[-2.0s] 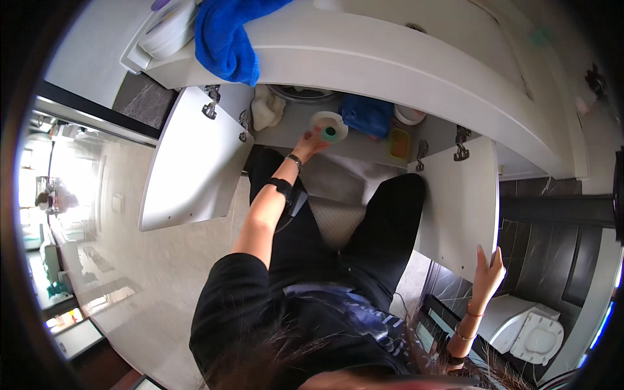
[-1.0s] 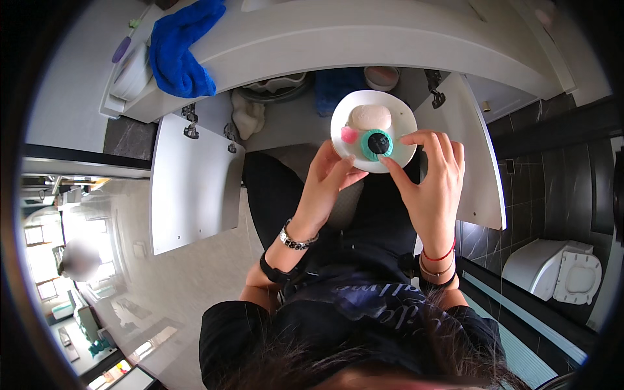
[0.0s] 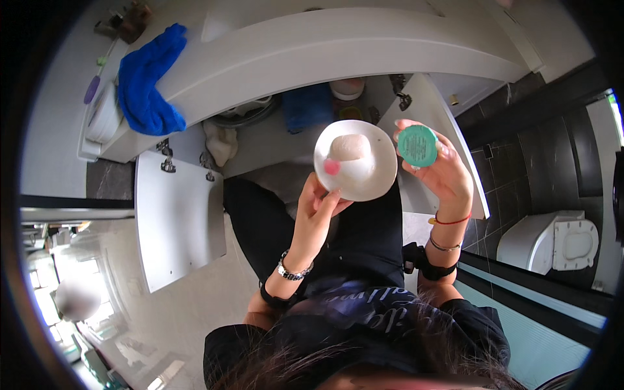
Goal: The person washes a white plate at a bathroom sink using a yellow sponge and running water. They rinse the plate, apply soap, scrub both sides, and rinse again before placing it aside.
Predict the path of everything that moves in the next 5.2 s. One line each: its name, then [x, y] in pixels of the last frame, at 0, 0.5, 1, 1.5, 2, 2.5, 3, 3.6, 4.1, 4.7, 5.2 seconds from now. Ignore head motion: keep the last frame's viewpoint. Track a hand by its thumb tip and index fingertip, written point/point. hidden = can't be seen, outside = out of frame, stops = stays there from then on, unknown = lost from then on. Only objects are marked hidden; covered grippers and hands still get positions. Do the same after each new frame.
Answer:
small white plate: [356, 161] [353, 163] [325, 50] outside outside outside outside outside outside stops
round teal and black gadget: [417, 145] [441, 115] [489, 25] [456, 15] [458, 17] stops
pale soap bar: [350, 147] [349, 149] [329, 36] outside outside outside outside outside outside outside outside
small pink soap piece: [331, 167] [329, 167] [285, 45] outside outside outside outside outside stops
left hand: [338, 187]/[337, 172] [330, 187]/[333, 171] [255, 58]/[282, 46] outside outside outside outside outside stops
right hand: [441, 145]/[402, 126] [465, 110]/[425, 99] [504, 30]/[489, 18] [453, 19]/[461, 10] outside outside outside outside outside outside outside

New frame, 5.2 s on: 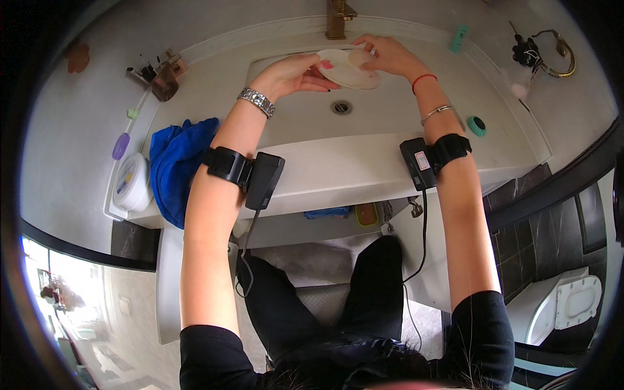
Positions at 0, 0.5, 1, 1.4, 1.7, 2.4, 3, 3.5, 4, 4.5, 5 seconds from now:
small white plate: [348, 68] [345, 69] [342, 66] [350, 71] [356, 79] [356, 75] [358, 79] [358, 80] [358, 80] [346, 60] [353, 61]
pale soap bar: [362, 60] [420, 45] [436, 66] [448, 83] stops
small pink soap piece: [327, 64] [325, 65] [323, 63] [329, 64] [334, 66] [350, 65] [357, 62] [357, 62] [377, 47] hidden hidden
left hand: [324, 62]/[328, 70] [323, 63]/[329, 68] [323, 64]/[325, 69] [328, 63]/[330, 70] [331, 63]/[333, 72] [331, 66]/[337, 70] [333, 68]/[337, 75] [333, 68]/[337, 76] [331, 70]/[336, 77] [324, 56]/[330, 63] [337, 59]/[340, 67]
right hand: [363, 67]/[356, 45] [418, 41]/[422, 36] [410, 36]/[423, 29] [345, 64]/[350, 53] [336, 70]/[342, 60] [350, 71]/[355, 57] [359, 66]/[357, 53] [360, 67]/[358, 57] [379, 52]/[378, 46] [453, 56]/[465, 54] outside

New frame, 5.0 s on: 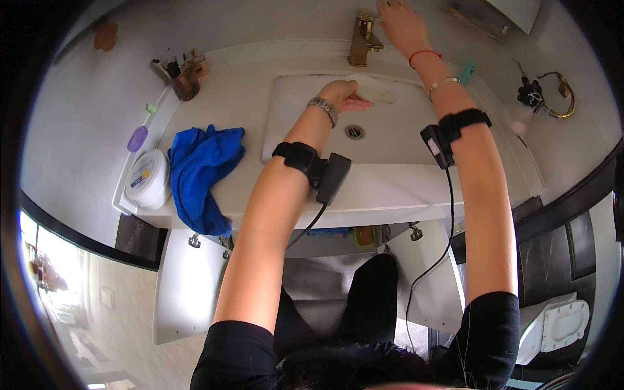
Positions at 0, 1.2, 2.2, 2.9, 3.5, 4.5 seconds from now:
small white plate: [372, 90] [375, 81] [371, 92] [371, 83] [367, 84] [359, 85]
left hand: [358, 86]/[359, 93] [363, 86]/[365, 86] [357, 93]/[360, 94] [357, 89]/[362, 95] [346, 87]/[349, 95] [344, 79]/[342, 83]
right hand: [383, 19]/[385, 14] [374, 9]/[379, 2] [392, 57]/[403, 59] [393, 86]/[385, 93] [391, 84]/[382, 89] [391, 86]/[388, 90]

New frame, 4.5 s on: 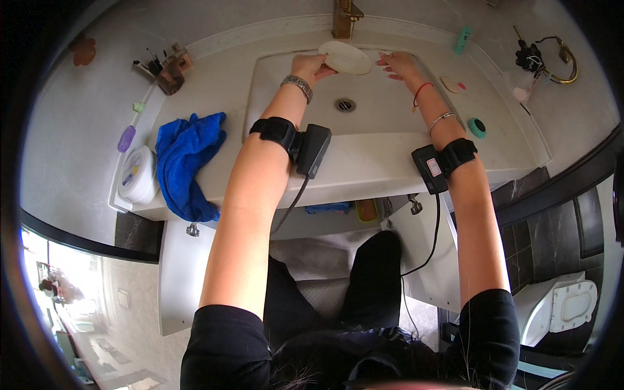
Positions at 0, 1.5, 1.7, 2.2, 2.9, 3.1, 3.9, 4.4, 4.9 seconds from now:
small white plate: [345, 58] [336, 108] [335, 112] hidden hidden hidden hidden hidden hidden
labeled clear tub lid: [135, 173] [135, 173] [135, 173] [135, 173] [135, 173] [130, 178] [143, 139] [113, 176] [113, 176]
round yellow sponge: hidden hidden hidden hidden hidden hidden [127, 182] [125, 183] [101, 149]
left hand: [328, 53]/[327, 57] [320, 100]/[319, 100] [317, 105]/[316, 105] [330, 87]/[324, 93] [134, 178]/[101, 190] [146, 200]/[114, 212] [130, 213]/[120, 207] [129, 222]/[123, 214] [136, 220]/[133, 212]
right hand: [379, 55]/[378, 60] [388, 6]/[394, 1] [394, 6]/outside [450, 77]/[458, 75] [146, 137]/[145, 99] [138, 189]/[138, 142] [164, 114]/[189, 85] [142, 170]/[129, 151] [133, 128]/[131, 122]

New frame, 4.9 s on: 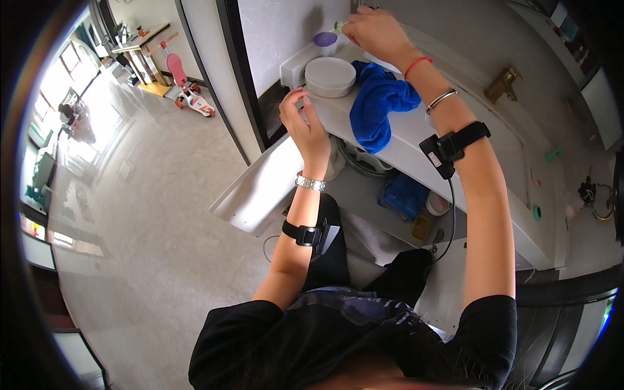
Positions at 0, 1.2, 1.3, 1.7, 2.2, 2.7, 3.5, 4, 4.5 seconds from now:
round yellow sponge: [343, 28] [380, 49] [380, 49] [382, 41] [342, 79] [337, 85] [385, 55] [386, 59] [390, 58]
left hand: [308, 100]/[306, 92] [310, 103]/[310, 98] [309, 103]/[309, 98] [329, 102]/[306, 90] [354, 90]/[303, 72] [344, 81]/[303, 69] [351, 87]/[307, 71] [353, 89]/[305, 71] [356, 90]/[310, 71]
right hand: [353, 40]/[352, 34] [351, 58]/[350, 54] [353, 57]/[350, 54] [345, 53]/[344, 51] [342, 84]/[342, 81] [340, 87]/[343, 82] [362, 81]/[365, 81] [361, 92]/[364, 91] [358, 90]/[363, 88]

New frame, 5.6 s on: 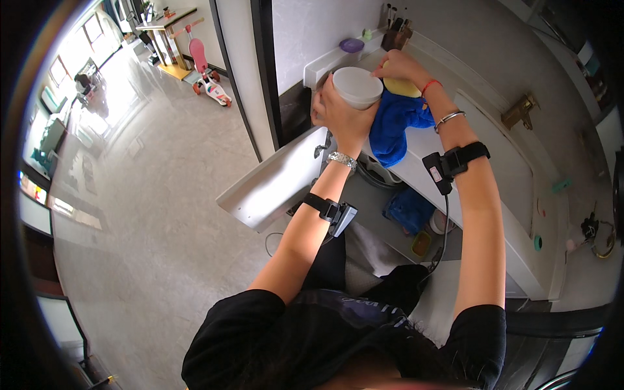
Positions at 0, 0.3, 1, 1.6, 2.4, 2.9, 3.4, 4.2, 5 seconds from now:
round yellow sponge: [401, 87] [402, 93] [371, 107] [390, 93] [381, 127] [379, 129] [378, 131] [378, 115] [364, 89]
white cleaning paste tub: [356, 88] [357, 87] [346, 90] [338, 82] [351, 90] [345, 94] [346, 94] [348, 93] [355, 95]
left hand: [380, 99]/[334, 74] [379, 100]/[335, 75] [376, 99]/[332, 76] [369, 100]/[331, 79] [353, 117]/[327, 89] [373, 119]/[320, 79] [373, 113]/[330, 80] [375, 106]/[335, 73] [381, 106]/[342, 76]
right hand: [374, 76]/[381, 72] [371, 74]/[375, 75] [350, 76]/[353, 75] [342, 89]/[348, 89] [362, 109]/[354, 98] [364, 102]/[363, 102] [362, 104]/[362, 102] [359, 90]/[358, 84] [344, 65]/[353, 65]

